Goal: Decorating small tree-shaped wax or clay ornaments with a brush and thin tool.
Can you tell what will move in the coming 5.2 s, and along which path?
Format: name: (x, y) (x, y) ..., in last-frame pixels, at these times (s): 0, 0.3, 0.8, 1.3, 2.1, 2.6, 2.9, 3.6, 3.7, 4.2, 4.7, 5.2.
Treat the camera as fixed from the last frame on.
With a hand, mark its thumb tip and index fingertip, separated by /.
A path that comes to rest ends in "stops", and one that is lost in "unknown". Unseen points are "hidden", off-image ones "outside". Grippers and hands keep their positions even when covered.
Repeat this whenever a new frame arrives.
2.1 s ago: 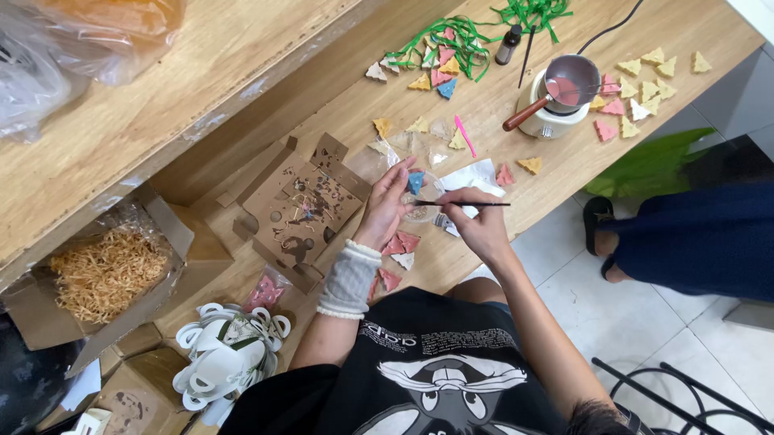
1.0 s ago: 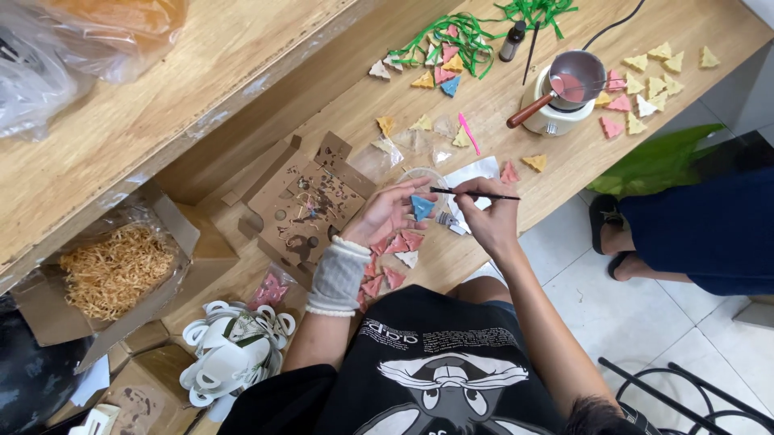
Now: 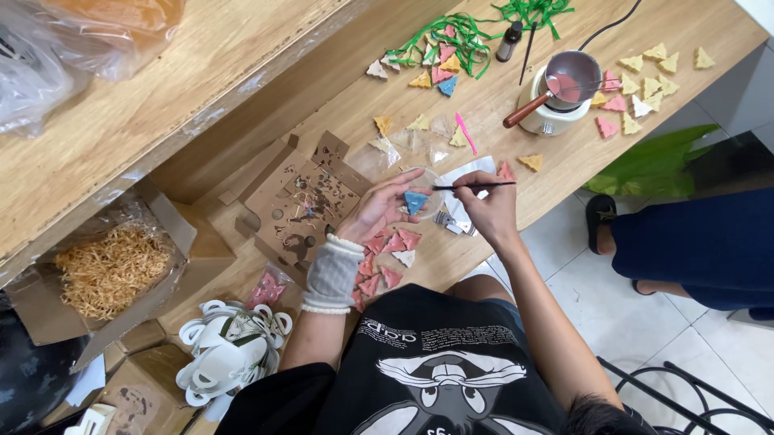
blue tree-shaped ornament: (414, 202) (414, 198) (413, 190) (415, 185) (417, 181) (414, 183) (417, 186) (402, 192) stops
thin black paintbrush: (474, 185) (467, 180) (479, 179) (467, 185) (461, 189) (472, 192) (463, 188) (471, 180) (460, 178) (470, 181) (452, 179) (454, 180)
left hand: (404, 184)/(423, 170) (404, 183)/(424, 167) (405, 175)/(422, 167) (401, 169)/(420, 169) (397, 166)/(421, 167) (394, 166)/(419, 168) (400, 164)/(423, 169) (394, 169)/(411, 177) (395, 172)/(411, 179) (396, 177)/(412, 170) stops
right hand: (461, 187)/(459, 187) (455, 185)/(447, 181) (464, 182)/(459, 179) (457, 189)/(453, 185) (446, 191)/(443, 186) (459, 196)/(453, 192) (453, 188)/(450, 185) (458, 183)/(454, 180) (448, 183)/(444, 180) (460, 182)/(453, 182) (439, 184)/(434, 180) (444, 183)/(437, 180)

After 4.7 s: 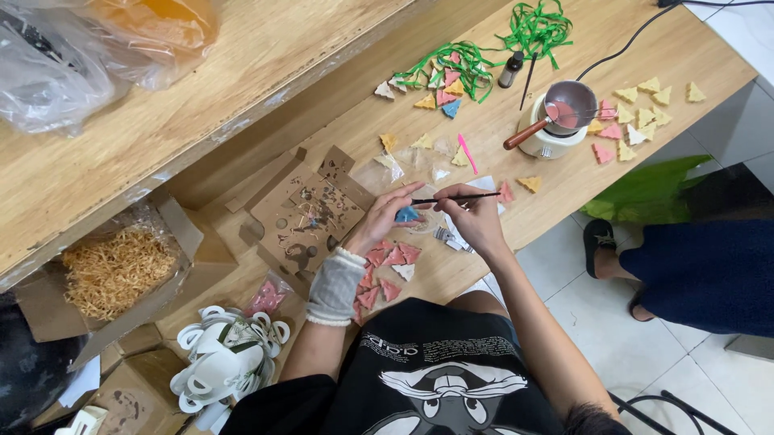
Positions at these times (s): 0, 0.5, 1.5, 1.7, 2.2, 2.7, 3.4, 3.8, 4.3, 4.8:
blue tree-shaped ornament: (406, 214) (404, 213) (410, 219) (410, 217) (410, 207) (412, 203) (410, 197) (410, 199) (411, 200) (404, 202)
thin black paintbrush: (456, 198) (459, 199) (459, 197) (456, 198) (463, 205) (451, 210) (441, 213) (458, 208) (454, 214) (463, 211)
left hand: (407, 200)/(422, 183) (404, 197)/(421, 179) (405, 196)/(426, 194) (404, 196)/(424, 198) (399, 185)/(415, 179) (406, 186)/(418, 179) (402, 182)/(411, 173) (400, 181)/(410, 172) (400, 182)/(410, 172) (390, 184)/(412, 169)
right hand: (443, 202)/(439, 198) (449, 202)/(442, 198) (450, 197)/(445, 193) (445, 201)/(439, 197) (453, 210)/(449, 205) (443, 210)/(438, 208) (431, 213)/(427, 208) (447, 206)/(443, 203) (443, 212)/(440, 209) (450, 212)/(445, 209)

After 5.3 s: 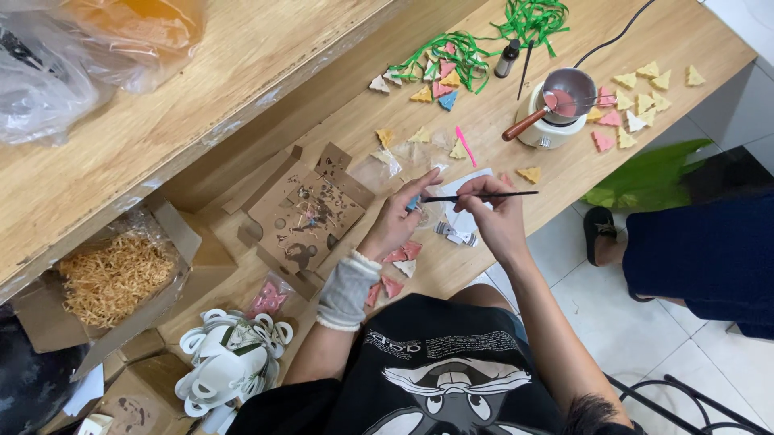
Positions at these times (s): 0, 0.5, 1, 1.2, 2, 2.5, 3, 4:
blue tree-shaped ornament: (412, 203) (416, 200) (418, 203) (412, 199) (482, 219) (585, 174) (582, 168) (582, 168)
thin black paintbrush: (479, 196) (480, 195) (473, 192) (473, 191) (533, 209) (617, 164) (563, 183) (618, 176)
left hand: (415, 219)/(437, 169) (416, 213)/(411, 148) (418, 217)/(415, 151) (415, 214)/(410, 153) (465, 195)/(487, 185) (490, 204)/(504, 191) (505, 197)/(514, 198) (464, 99)/(460, 74)
right hand: (463, 200)/(461, 196) (466, 198)/(463, 194) (463, 192)/(459, 189) (463, 194)/(458, 190) (488, 241)/(503, 198) (584, 183)/(603, 160) (549, 207)/(547, 188) (604, 200)/(597, 186)

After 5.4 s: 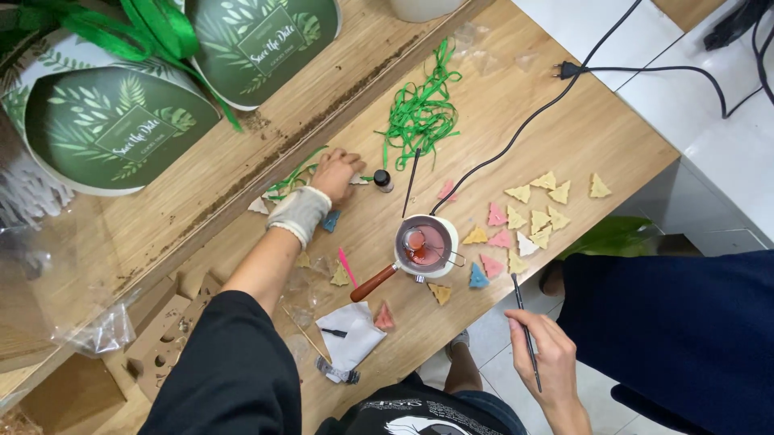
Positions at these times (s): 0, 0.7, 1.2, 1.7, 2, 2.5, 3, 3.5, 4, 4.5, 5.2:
thin black paintbrush: (526, 331) (446, 291) (332, 374) (365, 329) (381, 326) stops
white tree-shaped ornament: hidden (312, 223) (198, 369) outside (231, 423) (186, 434) (221, 398) (223, 402) (237, 398) (236, 391) (240, 381)
small crumpled glue tube: (337, 372) (337, 372) (337, 372) (337, 372) (337, 372) (326, 351) (250, 399) (239, 402) (249, 399) (244, 393) (246, 391)
left hand: (352, 190)/(363, 166) (323, 230)/(319, 218) (180, 384)/(192, 358) outside outside/(221, 414) outside/(186, 411) (192, 390)/(228, 382) (195, 396)/(233, 383) (210, 389)/(248, 379) (215, 385)/(249, 376) (217, 374)/(253, 365)
right hand: (514, 322)/(512, 312) (432, 281)/(426, 270) (344, 376)/(330, 364) (382, 336)/(357, 310) (346, 369)/(332, 356) (327, 369)/(333, 360) (246, 424)/(249, 427) (234, 425)/(240, 429) (246, 422)/(252, 426) (243, 416)/(249, 421) (245, 413)/(253, 421)

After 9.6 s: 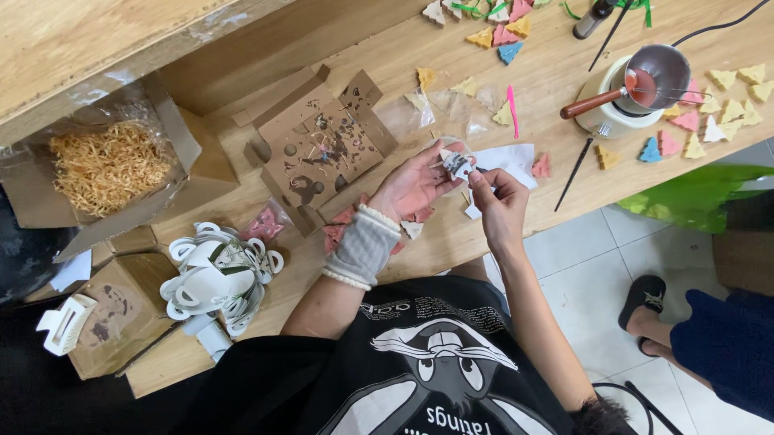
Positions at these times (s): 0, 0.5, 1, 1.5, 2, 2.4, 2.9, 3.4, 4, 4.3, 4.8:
small crumpled glue tube: (462, 167) (457, 163) (459, 164) (455, 164) (459, 161) (481, 164) (476, 188) (457, 172) stops
right hand: (475, 173)/(473, 189) (469, 169)/(468, 185) (474, 170)/(474, 185) (467, 167)/(465, 182) (471, 163)/(470, 177) (495, 176)/(494, 175) (507, 202)/(488, 187) (472, 179)/(469, 188) stops

